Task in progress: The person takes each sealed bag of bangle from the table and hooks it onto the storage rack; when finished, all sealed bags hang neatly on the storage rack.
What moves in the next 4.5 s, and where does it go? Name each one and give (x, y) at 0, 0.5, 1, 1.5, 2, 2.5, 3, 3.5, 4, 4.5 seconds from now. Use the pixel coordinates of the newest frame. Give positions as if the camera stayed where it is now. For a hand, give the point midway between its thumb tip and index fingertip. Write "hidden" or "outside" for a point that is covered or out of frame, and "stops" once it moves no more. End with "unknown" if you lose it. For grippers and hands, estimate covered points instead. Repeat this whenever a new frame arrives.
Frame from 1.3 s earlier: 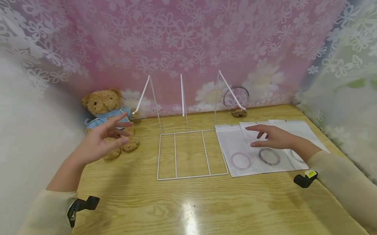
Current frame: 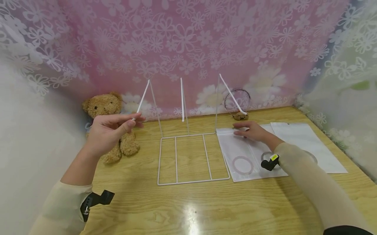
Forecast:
sealed bag with pink bangle: (239, 154) (239, 155) (240, 154) (237, 150) (236, 147) (237, 152) (227, 160) (196, 157) (167, 153) (154, 153)
left hand: (142, 120) (142, 121) (142, 121) (142, 122) (143, 121) (142, 120) (142, 120) (143, 120) (139, 121) (129, 118)
right hand: (237, 129) (238, 129) (238, 128) (239, 122) (248, 119) (253, 130) (236, 130) (201, 130) (171, 128) (149, 128)

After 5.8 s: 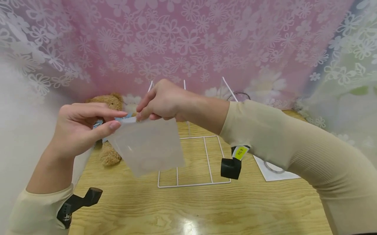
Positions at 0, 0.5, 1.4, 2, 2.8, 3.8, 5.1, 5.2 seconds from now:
sealed bag with pink bangle: (149, 145) (147, 146) (145, 144) (145, 143) (146, 135) (154, 123) (161, 108) (161, 109)
left hand: (126, 121) (128, 124) (121, 126) (122, 127) (150, 161) (166, 176) unknown
right hand: (142, 116) (141, 119) (136, 116) (134, 114) (155, 113) (162, 97) (164, 84) (163, 82)

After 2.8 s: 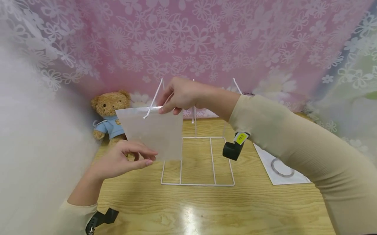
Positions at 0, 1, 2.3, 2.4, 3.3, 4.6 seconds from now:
sealed bag with pink bangle: (153, 133) (161, 121) (168, 107) stops
left hand: (157, 160) (172, 175) unknown
right hand: (163, 112) (170, 96) (173, 83) (172, 80) (177, 85) (276, 107)

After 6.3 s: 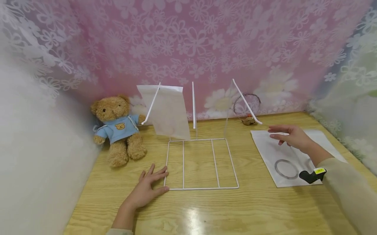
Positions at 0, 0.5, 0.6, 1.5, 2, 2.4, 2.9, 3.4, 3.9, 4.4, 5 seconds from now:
sealed bag with dark bangle: (280, 158) (280, 158) (280, 158) (281, 160) (278, 158) (278, 160) (279, 160) (280, 157) (271, 152) (266, 166) (248, 174)
right hand: (272, 131) (273, 133) (272, 135) (273, 135) (273, 132) (277, 132) (284, 130) (294, 126) (295, 132) (288, 141) (271, 142)

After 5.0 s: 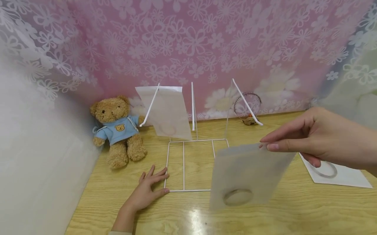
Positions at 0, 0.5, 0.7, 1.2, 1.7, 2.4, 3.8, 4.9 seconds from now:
sealed bag with dark bangle: (249, 176) (216, 164) (208, 162) (200, 155) (196, 156) (194, 147) (194, 119) (195, 114)
right hand: (272, 143) (230, 139) (221, 135) (207, 129) (200, 129) (202, 122) (204, 92) (207, 83)

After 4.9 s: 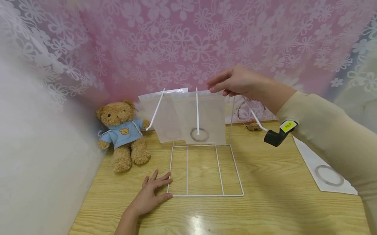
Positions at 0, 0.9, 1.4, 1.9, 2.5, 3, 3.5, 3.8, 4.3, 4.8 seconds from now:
sealed bag with grey-brown bangle: (323, 170) (323, 170) (323, 170) (323, 170) (323, 170) (323, 170) (323, 170) (333, 151) (333, 149) (338, 155)
right hand: (212, 88) (248, 82) (272, 89) (284, 112) (293, 133) (303, 140) (307, 139) (307, 140) (304, 140) (304, 136)

